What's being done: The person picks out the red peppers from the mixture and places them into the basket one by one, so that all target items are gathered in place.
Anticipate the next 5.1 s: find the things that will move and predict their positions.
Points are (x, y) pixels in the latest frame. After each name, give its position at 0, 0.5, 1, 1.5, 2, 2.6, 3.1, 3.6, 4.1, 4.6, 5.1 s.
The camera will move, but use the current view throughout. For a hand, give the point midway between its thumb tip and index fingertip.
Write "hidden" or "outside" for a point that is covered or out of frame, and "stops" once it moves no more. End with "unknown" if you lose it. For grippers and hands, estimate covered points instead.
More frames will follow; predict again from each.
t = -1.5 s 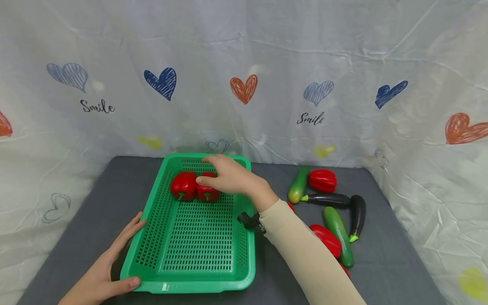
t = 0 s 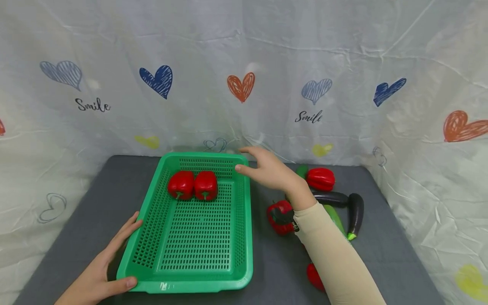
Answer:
red bell pepper: (320, 179) (320, 179) (320, 179) (320, 179) (319, 178) (320, 178) (319, 178) (320, 178) (323, 173) (316, 168) (302, 167)
right hand: (235, 159) (255, 156) (276, 157) (299, 163) (315, 173) (322, 178) (319, 177) (319, 177) (322, 172) (315, 165) (300, 166)

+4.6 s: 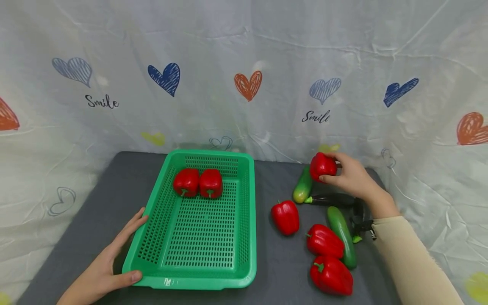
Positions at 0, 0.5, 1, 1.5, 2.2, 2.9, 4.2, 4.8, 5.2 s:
red bell pepper: (323, 167) (309, 166) (293, 164) (280, 164) (256, 165) (231, 168) (188, 182) (183, 191) (180, 197)
right hand: (321, 166) (307, 166) (291, 163) (278, 163) (253, 164) (227, 167) (183, 180) (179, 190) (175, 196)

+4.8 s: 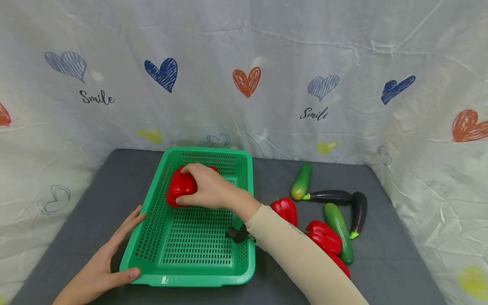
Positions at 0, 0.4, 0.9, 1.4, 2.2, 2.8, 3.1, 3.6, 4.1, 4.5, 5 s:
red bell pepper: (181, 188) (178, 194) (176, 199) (175, 201) (177, 208) stops
right hand: (176, 187) (173, 194) (171, 198) (169, 202) (171, 210) (170, 207) (171, 202) (168, 195) (169, 183) (176, 172) (208, 165)

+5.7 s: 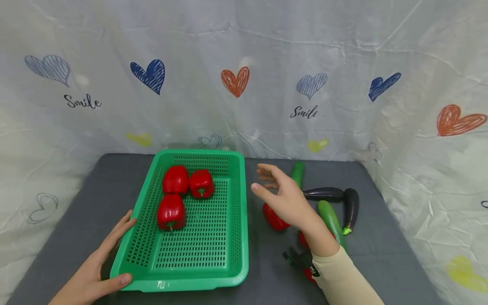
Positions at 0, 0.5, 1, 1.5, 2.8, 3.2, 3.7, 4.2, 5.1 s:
red bell pepper: (276, 215) (276, 215) (272, 215) (269, 212) (269, 197) (270, 188) (264, 182) (250, 180) (220, 184)
right hand: (252, 176) (268, 189) (263, 197) (268, 202) (270, 191) (270, 184) (265, 178) (253, 177) (220, 182)

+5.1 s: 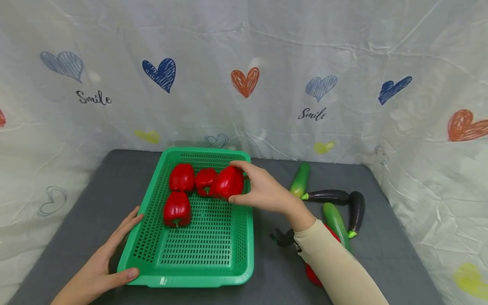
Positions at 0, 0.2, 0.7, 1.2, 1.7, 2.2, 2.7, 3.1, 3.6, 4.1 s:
red bell pepper: (227, 183) (222, 185) (213, 191) (206, 198) (204, 204) (204, 209) stops
right hand: (227, 181) (221, 183) (212, 188) (204, 195) (200, 202) (199, 208) (198, 208) (198, 209) (199, 204) (205, 197)

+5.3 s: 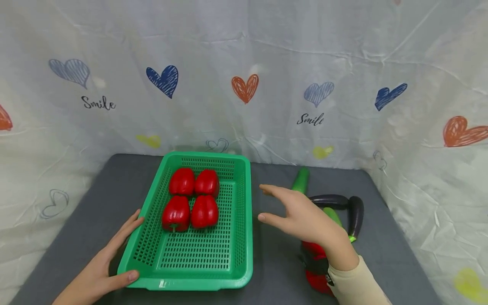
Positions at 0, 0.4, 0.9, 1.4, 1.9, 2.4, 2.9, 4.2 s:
red bell pepper: (316, 247) (316, 247) (316, 247) (316, 247) (319, 235) (313, 238) (315, 235) (310, 232)
right hand: (256, 203) (270, 210) (291, 214) (306, 222) (311, 230) (307, 236) (312, 233) (307, 229)

